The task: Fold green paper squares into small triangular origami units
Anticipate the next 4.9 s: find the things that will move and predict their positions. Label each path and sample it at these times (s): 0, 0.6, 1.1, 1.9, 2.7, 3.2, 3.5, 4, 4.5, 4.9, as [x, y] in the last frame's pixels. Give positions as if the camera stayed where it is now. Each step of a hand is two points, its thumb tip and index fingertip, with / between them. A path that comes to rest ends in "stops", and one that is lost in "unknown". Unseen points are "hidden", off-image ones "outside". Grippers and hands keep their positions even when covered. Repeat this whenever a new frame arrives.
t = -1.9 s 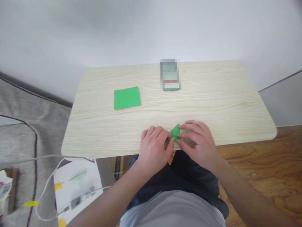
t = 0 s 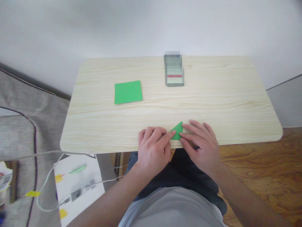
folded green paper: [177, 131] [177, 131] [177, 131] [177, 140] [175, 103] [166, 68] [164, 68] [167, 74] [167, 82] [168, 84]
left hand: [167, 139]/[176, 134] [167, 139]/[175, 134] [167, 139]/[174, 135] [173, 150]/[175, 144] [174, 113]/[175, 108] [164, 74]/[164, 71] [161, 75]/[162, 72] [168, 80]/[168, 79] [167, 78]/[162, 77] [165, 81]/[165, 78]
right hand: [184, 140]/[181, 136] [183, 140]/[177, 133] [183, 141]/[177, 133] [183, 148]/[178, 142] [187, 115]/[180, 109] [171, 71]/[170, 65] [170, 76]/[166, 64] [172, 74]/[172, 71] [169, 81]/[170, 76] [170, 82]/[172, 81]

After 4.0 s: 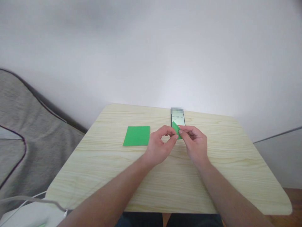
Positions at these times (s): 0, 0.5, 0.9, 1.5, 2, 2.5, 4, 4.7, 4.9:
folded green paper: [176, 130] [176, 137] [176, 138] [175, 138] [176, 137] [177, 137] [179, 133] [179, 130] [177, 127]
left hand: [177, 136]/[177, 135] [176, 134]/[172, 132] [175, 136]/[175, 133] [174, 136]/[173, 136] [177, 132]/[173, 134] [177, 132]/[175, 135] [176, 130]/[177, 133] [175, 131]/[174, 129] [174, 131]/[172, 128]
right hand: [180, 131]/[180, 128] [178, 136]/[179, 132] [178, 136]/[180, 135] [180, 138]/[179, 137] [181, 138]/[180, 137] [181, 133]/[181, 125] [179, 132]/[178, 130] [181, 132]/[181, 128] [182, 133]/[183, 129]

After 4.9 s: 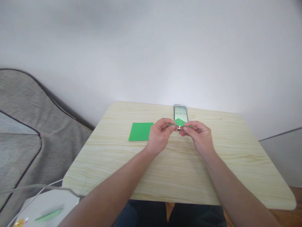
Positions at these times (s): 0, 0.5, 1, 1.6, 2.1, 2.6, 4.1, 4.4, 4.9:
left hand: [177, 126]/[175, 124] [179, 128]/[175, 126] [179, 128]/[177, 128] [178, 126]/[173, 127] [178, 127]/[175, 128] [178, 130]/[173, 127] [175, 124]/[173, 128] [175, 124]/[173, 128] [173, 122]/[171, 126]
right hand: [184, 128]/[185, 125] [183, 130]/[183, 125] [183, 129]/[182, 127] [185, 128]/[187, 129] [186, 127]/[190, 129] [187, 127]/[190, 129] [185, 127]/[188, 122] [187, 127]/[188, 122] [185, 129]/[188, 126]

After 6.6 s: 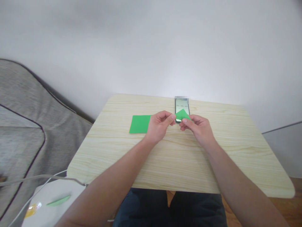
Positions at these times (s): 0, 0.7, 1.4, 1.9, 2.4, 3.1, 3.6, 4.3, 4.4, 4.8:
folded green paper: [182, 115] [181, 116] [179, 114] [179, 114] [184, 115] [186, 114] [188, 116] [181, 116] [182, 116] [178, 123]
left hand: [177, 115]/[175, 120] [180, 119]/[176, 123] [177, 115]/[173, 121] [177, 116]/[175, 121] [180, 120]/[177, 124] [178, 117]/[176, 121] [180, 121]/[178, 123] [180, 120]/[174, 126] [180, 121]/[175, 126] [178, 117]/[178, 117]
right hand: [183, 121]/[182, 121] [182, 121]/[180, 124] [183, 121]/[182, 122] [187, 118]/[185, 119] [183, 120]/[182, 121] [186, 119]/[184, 119] [184, 121]/[183, 121] [188, 117]/[184, 120] [188, 117]/[184, 122] [183, 121]/[181, 129]

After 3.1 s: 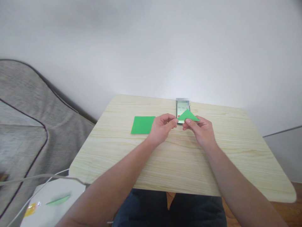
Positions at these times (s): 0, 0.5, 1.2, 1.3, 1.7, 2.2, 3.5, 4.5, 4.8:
folded green paper: [188, 116] [189, 118] [183, 117] [183, 118] [179, 125] stops
right hand: [187, 121]/[185, 121] [185, 122]/[184, 122] [189, 119]/[185, 122] [190, 119]/[186, 123] [184, 123]/[183, 131] [181, 128]/[180, 128] stops

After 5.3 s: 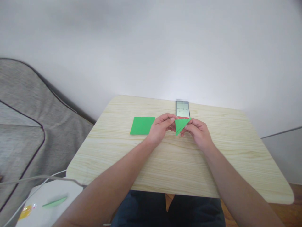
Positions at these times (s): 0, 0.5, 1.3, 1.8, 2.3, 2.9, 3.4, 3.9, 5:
folded green paper: [181, 125] [185, 126] [186, 129] [183, 128] [179, 126] [180, 126] [181, 122] stops
left hand: [176, 119]/[178, 119] [181, 122]/[184, 119] [184, 126]/[184, 122] [182, 123]/[180, 123] [178, 121]/[176, 123] [180, 121]/[177, 121] [180, 122]/[179, 120] [181, 125]/[179, 122] [183, 127]/[181, 125]
right hand: [184, 127]/[183, 128] [183, 125]/[179, 125] [180, 126]/[181, 124] [181, 126]/[180, 129] [186, 122]/[181, 120] [182, 124]/[182, 127] [184, 122]/[182, 122] [183, 123]/[183, 117] [183, 125]/[183, 122]

